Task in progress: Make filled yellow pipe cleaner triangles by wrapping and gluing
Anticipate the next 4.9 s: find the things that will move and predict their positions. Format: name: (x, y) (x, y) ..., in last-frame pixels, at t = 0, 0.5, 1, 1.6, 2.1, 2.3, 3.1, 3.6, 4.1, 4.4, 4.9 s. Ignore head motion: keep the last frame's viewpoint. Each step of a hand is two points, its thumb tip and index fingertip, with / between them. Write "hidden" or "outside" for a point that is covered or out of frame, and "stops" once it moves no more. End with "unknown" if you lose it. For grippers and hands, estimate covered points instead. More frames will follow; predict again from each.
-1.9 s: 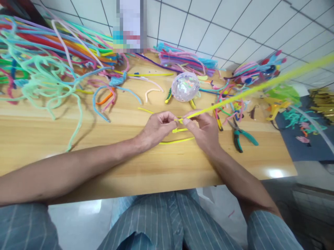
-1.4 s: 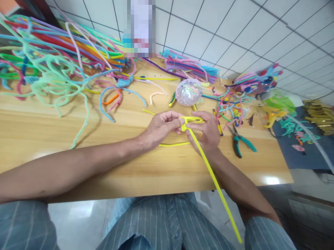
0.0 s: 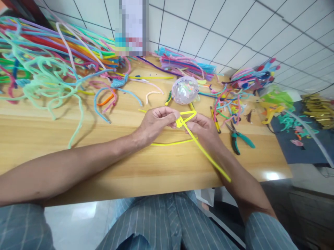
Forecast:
yellow pipe cleaner triangle with long tail: (184, 119) (185, 121) (184, 120) (184, 122) (183, 122) (182, 120) (185, 122) (183, 126) (184, 127) (183, 128) (183, 130)
left hand: (185, 114)/(178, 118) (188, 121)/(180, 119) (186, 117)/(179, 120) (186, 120)/(179, 121) (186, 119)/(179, 122) (184, 117)/(177, 120) (183, 122)/(183, 121) (185, 130)/(182, 132) (186, 128)/(183, 130) (186, 127)/(184, 128) (184, 128)/(181, 129)
right hand: (185, 124)/(187, 126) (180, 127)/(185, 129) (180, 127)/(185, 129) (178, 127)/(185, 129) (178, 127)/(184, 129) (191, 120)/(192, 119) (186, 124)/(188, 125) (182, 125)/(185, 125) stops

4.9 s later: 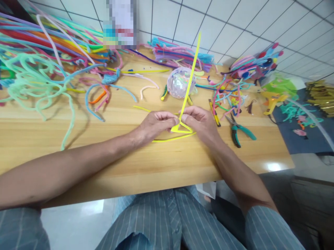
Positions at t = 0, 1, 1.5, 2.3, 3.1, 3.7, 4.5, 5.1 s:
yellow pipe cleaner triangle with long tail: (180, 125) (179, 117) (176, 115) (174, 115) (174, 115) (176, 116) (179, 115) (180, 115)
left hand: (181, 122)/(178, 124) (179, 117)/(174, 120) (174, 116)/(172, 118) (178, 109)/(172, 112) (177, 109)/(174, 112) (179, 111)/(175, 112) stops
right hand: (178, 118)/(181, 117) (177, 108)/(180, 112) (178, 112)/(178, 112) (179, 118)/(174, 116) (176, 121)/(173, 115) (175, 119)/(176, 116) (171, 119)/(177, 110) (172, 118)/(177, 111)

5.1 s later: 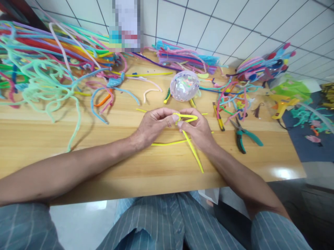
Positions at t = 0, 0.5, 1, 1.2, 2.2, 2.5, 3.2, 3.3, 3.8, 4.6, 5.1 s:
left hand: (183, 117)/(178, 117) (183, 117)/(175, 119) (179, 114)/(175, 118) (178, 114)/(174, 119) (182, 119)/(172, 122) (181, 115)/(169, 125) (180, 113)/(171, 123) (180, 113)/(174, 120) (180, 117)/(172, 122) (181, 114)/(174, 117) (180, 119)/(170, 121)
right hand: (174, 122)/(179, 115) (173, 124)/(179, 116) (176, 123)/(178, 121) (174, 125)/(178, 124) (174, 125)/(182, 129) (174, 125)/(181, 129) stops

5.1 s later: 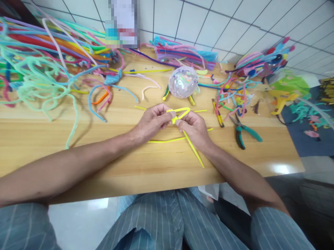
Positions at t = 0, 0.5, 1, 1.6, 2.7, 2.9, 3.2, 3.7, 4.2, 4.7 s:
left hand: (179, 115)/(169, 118) (178, 113)/(169, 118) (179, 114)/(174, 121) (179, 119)/(173, 124) (179, 122)/(174, 124) (178, 122)/(174, 124) (176, 122)/(173, 124) (177, 116)/(172, 119) (176, 112)/(172, 117) (177, 110)/(172, 116)
right hand: (173, 120)/(180, 123) (178, 122)/(175, 117) (178, 115)/(181, 117) (180, 113)/(183, 112) (176, 117)/(179, 117) (178, 115)/(180, 117) (179, 115)/(181, 119) (176, 121)/(173, 121) (178, 121)/(173, 119) (179, 122)/(173, 121)

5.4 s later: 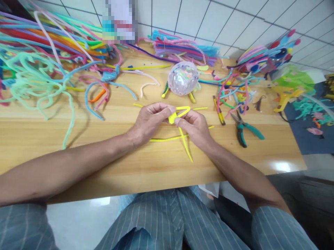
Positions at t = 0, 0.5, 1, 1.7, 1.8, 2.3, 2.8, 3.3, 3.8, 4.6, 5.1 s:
left hand: (179, 109)/(172, 114) (182, 113)/(173, 116) (180, 112)/(174, 114) (179, 110)/(173, 115) (179, 110)/(173, 114) (179, 112)/(176, 117) (181, 121)/(174, 123) (179, 121)/(173, 126) (180, 122)/(175, 125) (178, 121)/(172, 125) (176, 115)/(169, 119)
right hand: (171, 120)/(176, 121) (173, 120)/(179, 121) (175, 118)/(179, 121) (184, 113)/(186, 110) (184, 114)/(185, 107) (182, 116)/(183, 117) (178, 113)/(185, 117) (177, 113)/(186, 118) (177, 114)/(181, 115) (180, 114)/(183, 118) (176, 119)/(173, 118)

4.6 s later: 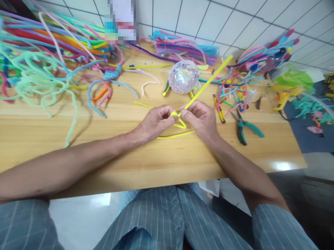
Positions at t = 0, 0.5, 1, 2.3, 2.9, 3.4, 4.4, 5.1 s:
yellow pipe cleaner triangle with long tail: (178, 118) (173, 112) (173, 110) (178, 112) (177, 107) (178, 109) stops
left hand: (179, 118)/(173, 122) (177, 112)/(170, 116) (176, 109)/(171, 112) (184, 111)/(175, 114) (179, 108)/(172, 110) (183, 111)/(174, 111) (180, 106)/(175, 111) (179, 109)/(173, 111)
right hand: (180, 111)/(184, 115) (177, 116)/(174, 115) (178, 115)/(177, 114) (169, 121)/(176, 111) (176, 112)/(181, 108) (173, 115)/(180, 109) (173, 115)/(179, 116) (176, 113)/(181, 118)

